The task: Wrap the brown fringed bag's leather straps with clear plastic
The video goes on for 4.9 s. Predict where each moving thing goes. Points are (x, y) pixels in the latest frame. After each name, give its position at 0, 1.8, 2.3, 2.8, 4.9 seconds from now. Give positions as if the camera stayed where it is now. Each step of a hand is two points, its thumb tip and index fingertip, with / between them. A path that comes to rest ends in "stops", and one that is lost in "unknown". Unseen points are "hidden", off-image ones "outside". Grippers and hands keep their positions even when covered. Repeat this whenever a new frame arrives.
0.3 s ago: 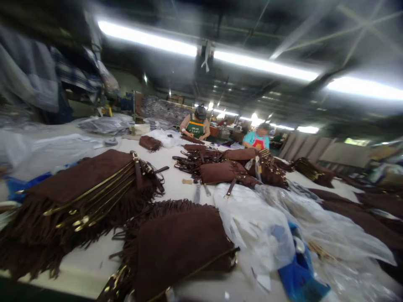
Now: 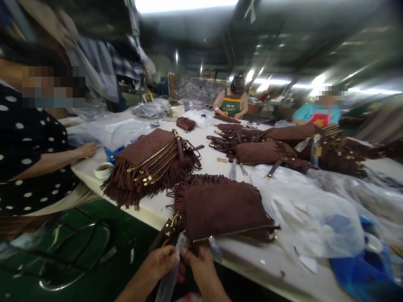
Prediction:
brown fringed suede bag: (222, 210) hidden (245, 204) hidden hidden
brown fringed suede bag: hidden hidden (237, 181) (226, 201) (224, 207)

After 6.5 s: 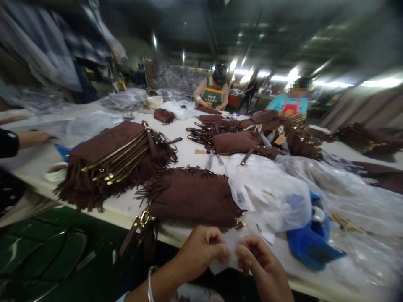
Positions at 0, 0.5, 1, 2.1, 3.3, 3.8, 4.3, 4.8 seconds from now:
brown fringed suede bag: (192, 198) (192, 198) (187, 200) (183, 200) (183, 199) (186, 196) stops
small clear plastic sleeve: (227, 252) (166, 278) (121, 260) (119, 266) (125, 268) (138, 252) (141, 239) (146, 232)
left hand: (231, 254)/(226, 255) (167, 268)/(165, 275) (120, 250)/(122, 264) (119, 261)/(120, 267) (127, 259)/(127, 267) (140, 243)/(147, 249) (137, 230)/(146, 232) (142, 223)/(149, 224)
right hand: (241, 248)/(239, 247) (170, 263)/(177, 275) (146, 232)/(151, 229) (139, 228)/(143, 234) (137, 231)/(143, 232) (146, 230)/(151, 229) (156, 225)/(157, 226) (155, 224)/(157, 227)

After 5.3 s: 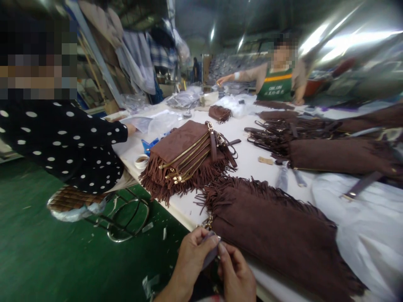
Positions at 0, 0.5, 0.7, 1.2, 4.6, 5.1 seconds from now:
small clear plastic sleeve: (211, 252) (215, 266) (215, 266) (214, 269) hidden hidden
left hand: (218, 237)/(214, 243) (217, 243)/(214, 251) (216, 242)/(213, 249) (215, 247)/(219, 256) unknown
right hand: (222, 246)/(219, 249) (225, 253)/(221, 255) (225, 253)/(220, 253) (220, 267)/(217, 252) unknown

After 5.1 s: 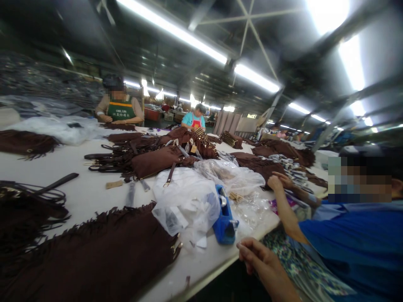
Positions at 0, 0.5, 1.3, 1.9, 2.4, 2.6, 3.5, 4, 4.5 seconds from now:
brown fringed suede bag: hidden (95, 274) outside (73, 299) (72, 300) (73, 297) (68, 300) (79, 292) (82, 289)
right hand: (240, 245)/(239, 252) (196, 285)/outside outside outside outside outside outside outside outside

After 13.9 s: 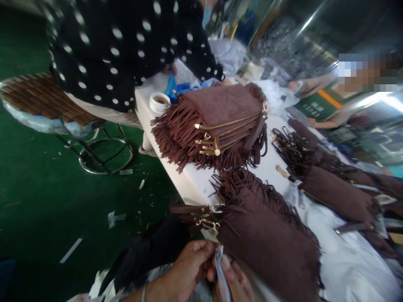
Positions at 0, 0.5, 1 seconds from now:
small clear plastic sleeve: (222, 273) (217, 277) (213, 273)
left hand: (218, 244)/(221, 260) (217, 259)/(211, 260) (225, 263)/(218, 262)

